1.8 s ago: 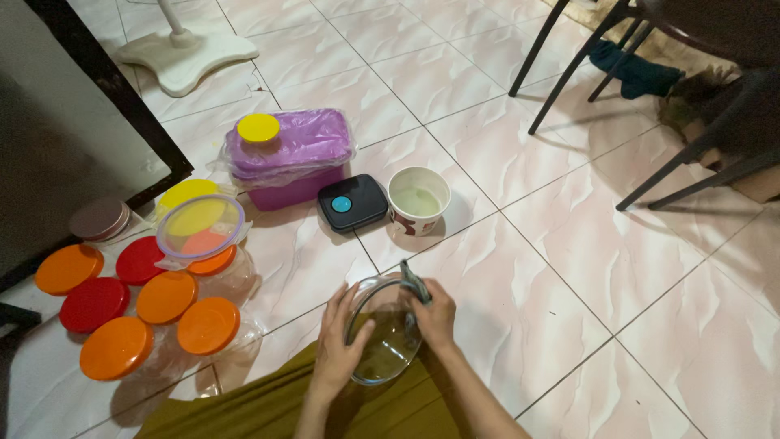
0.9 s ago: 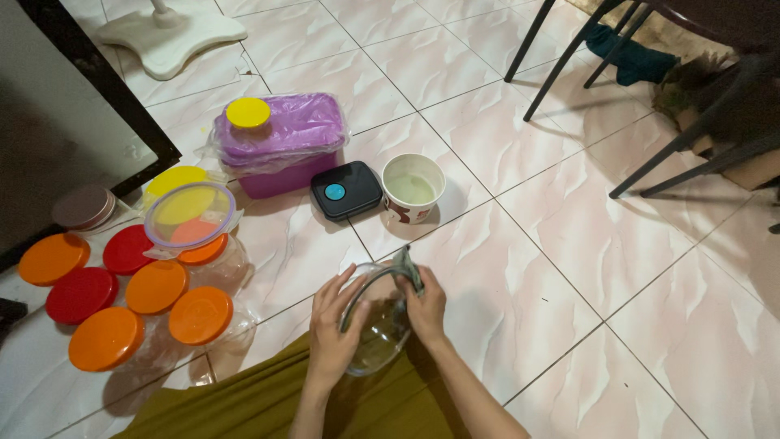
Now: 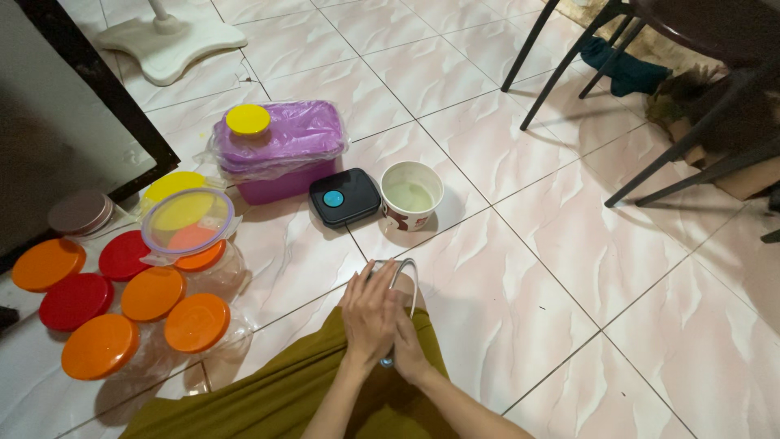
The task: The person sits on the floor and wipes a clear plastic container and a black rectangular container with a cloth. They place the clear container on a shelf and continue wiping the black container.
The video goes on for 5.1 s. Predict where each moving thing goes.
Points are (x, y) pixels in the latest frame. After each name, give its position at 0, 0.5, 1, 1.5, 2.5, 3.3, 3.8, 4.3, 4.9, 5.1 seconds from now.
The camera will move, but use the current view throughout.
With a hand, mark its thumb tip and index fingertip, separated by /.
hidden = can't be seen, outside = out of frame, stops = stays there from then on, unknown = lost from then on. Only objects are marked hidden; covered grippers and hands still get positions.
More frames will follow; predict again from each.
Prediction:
clear round container: (390, 305) (400, 308) (396, 314) (392, 308) (393, 308) (332, 294) (305, 288) (304, 282) stops
gray-green cloth: (401, 319) (394, 341) (398, 288) (392, 295) (389, 334) (395, 245) (329, 242) (325, 234) stops
left hand: (391, 290)/(393, 266) (379, 283)/(390, 266) (387, 290)/(391, 267) (372, 283)/(382, 265) (369, 285)/(377, 267) (299, 310)/(289, 286) (276, 294)/(263, 286) (280, 290)/(263, 270) (281, 291)/(266, 281) (280, 288)/(263, 281)
right hand: (387, 318)/(386, 294) (406, 356)/(385, 342) (383, 296)/(385, 273) (378, 310)/(385, 290) (379, 347)/(383, 323) (396, 251)/(396, 246) (325, 259)/(336, 239) (321, 247)/(336, 227) stops

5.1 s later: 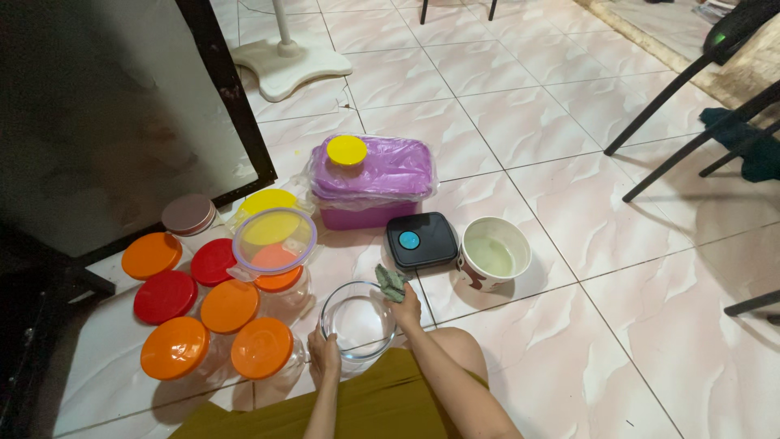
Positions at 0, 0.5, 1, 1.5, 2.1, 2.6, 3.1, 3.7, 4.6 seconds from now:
gray-green cloth: (390, 283) (434, 246) (431, 243) (430, 252) stops
clear round lid with lilac rim: (274, 241) (274, 241) (272, 241) (313, 248) (356, 321) (356, 322) (358, 321) (356, 323) (355, 315)
left hand: (335, 330)/(320, 317) (353, 311)/(329, 282) (305, 263)/(304, 248) (285, 279)/(278, 268) (319, 332)/(313, 335) (321, 334)/(313, 339) (323, 332)/(316, 334) (336, 323)/(303, 312) (338, 335)/(300, 326)
right hand: (383, 296)/(403, 279) (409, 255)/(442, 245) (412, 254)/(447, 242) (405, 287)/(401, 268) (392, 309)/(391, 307) (389, 310)/(395, 308) (389, 307)/(399, 303) (389, 309)/(399, 303) (382, 294)/(398, 273)

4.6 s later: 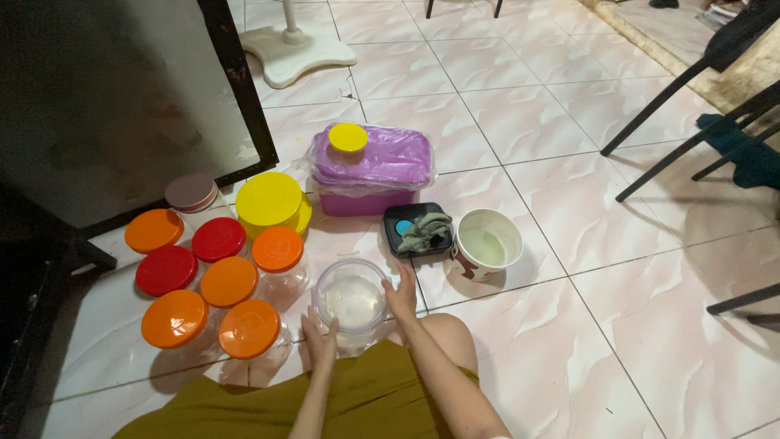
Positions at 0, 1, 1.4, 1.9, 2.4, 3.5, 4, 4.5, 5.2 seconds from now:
clear round container: (353, 302) (357, 307) (356, 305) (354, 305) (355, 289) outside outside outside outside
clear round lid with lilac rim: (353, 295) (357, 301) (355, 297) (354, 298) (351, 287) outside outside outside outside
left hand: (336, 311)/(300, 300) (332, 313)/(298, 309) (334, 311)/(303, 303) (332, 310)/(306, 304) (323, 303)/(300, 292) outside unknown
right hand: (379, 274)/(396, 255) (383, 282)/(400, 266) (381, 283)/(394, 275) (376, 281)/(391, 278) (380, 273)/(386, 274) outside outside outside outside

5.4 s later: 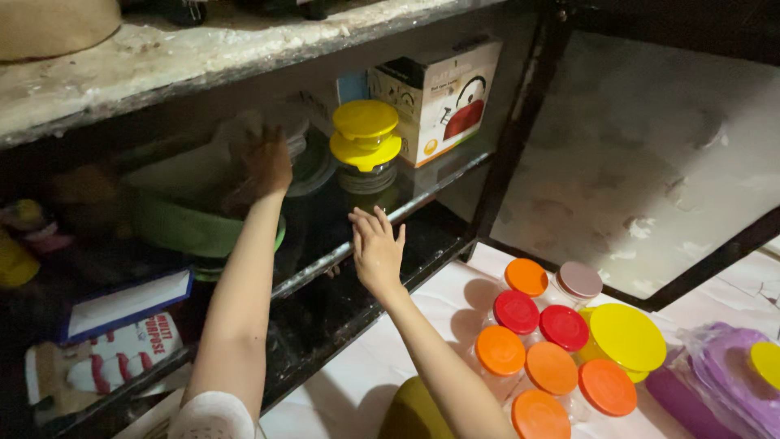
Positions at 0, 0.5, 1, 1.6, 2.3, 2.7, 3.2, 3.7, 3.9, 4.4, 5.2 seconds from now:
left hand: (279, 146)/(277, 119) (285, 140)/(276, 109) (434, 259)/(435, 212) outside/(512, 407) outside outside outside outside outside outside outside
right hand: (355, 230)/(352, 217) (357, 228)/(353, 214) (482, 327)/(476, 318) outside outside outside outside outside outside outside outside

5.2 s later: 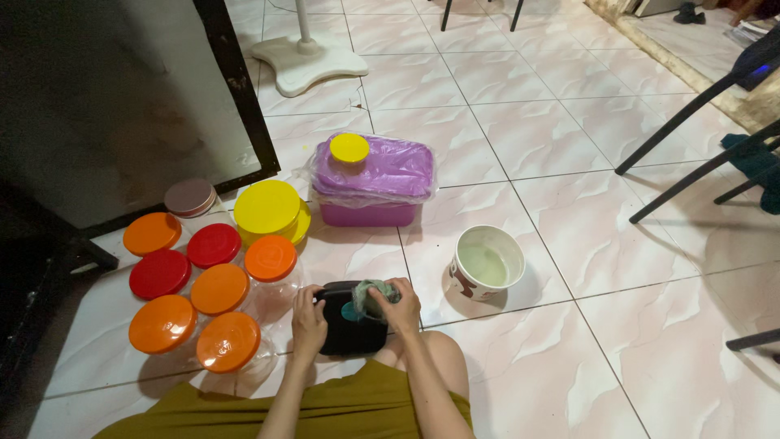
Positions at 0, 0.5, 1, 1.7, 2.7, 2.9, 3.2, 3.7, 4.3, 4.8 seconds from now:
gray-green cloth: (372, 299) (371, 304) (370, 303) (419, 308) outside stops
black rectangular lid with blue vent: (350, 320) (355, 325) (355, 331) (366, 334) outside outside outside outside outside outside
smoky black rectangular container: (350, 310) (354, 314) (353, 320) (354, 322) outside outside outside outside outside outside
left hand: (321, 302)/(319, 289) (335, 306)/(333, 295) (338, 306)/(334, 295) (337, 332)/(327, 303) outside/(270, 429) outside (307, 413)/(322, 385) (313, 410)/(333, 404) outside/(323, 419) (272, 411)/(285, 384)
right hand: (370, 289)/(384, 287) (364, 293)/(381, 292) (362, 289)/(382, 286) (425, 291)/(421, 293) (392, 407)/(407, 371) (365, 399)/(363, 376) (334, 403)/(332, 403) (360, 400)/(346, 424) (362, 425)/outside (336, 426)/(339, 392)

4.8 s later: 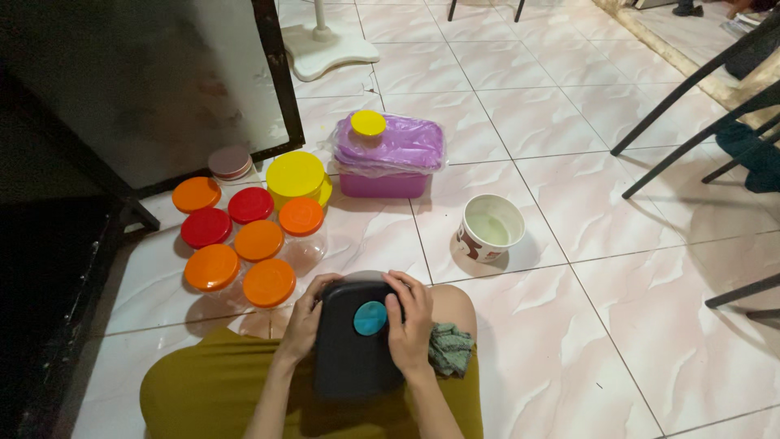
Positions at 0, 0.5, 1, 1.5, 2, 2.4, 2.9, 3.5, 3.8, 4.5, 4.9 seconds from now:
gray-green cloth: (450, 349) (450, 349) (450, 349) (450, 349) (450, 349) (450, 349) (450, 349) (450, 349) (450, 349) (450, 349) (436, 328)
black rectangular lid with blue vent: (358, 338) (366, 298) (372, 283) (344, 270) (344, 277) (350, 286) (449, 224) (497, 279) (485, 279) (418, 298) (360, 279)
smoky black rectangular container: (357, 324) (350, 291) (338, 278) (333, 269) (340, 284) (348, 299) (338, 305) (364, 259) (367, 270) (361, 269) hidden
left hand: (332, 298)/(341, 279) (347, 313)/(336, 290) (340, 308)/(328, 281) (284, 271)/(283, 246) (290, 275)/(297, 266) (300, 278)/(304, 268) (292, 298)/(294, 275) (343, 267)/(331, 260) (348, 284)/(330, 279) (346, 282)/(380, 279) (306, 282)/(326, 271)
right hand: (388, 296)/(387, 279) (328, 328)/(381, 270) (370, 297)/(379, 260) (326, 341)/(365, 269) (370, 339)/(381, 266) (400, 311)/(390, 277) (478, 251)/(461, 263) (516, 305)/(501, 305) (503, 305)/(490, 305) (454, 314)/(455, 299) (439, 351)/(441, 327)

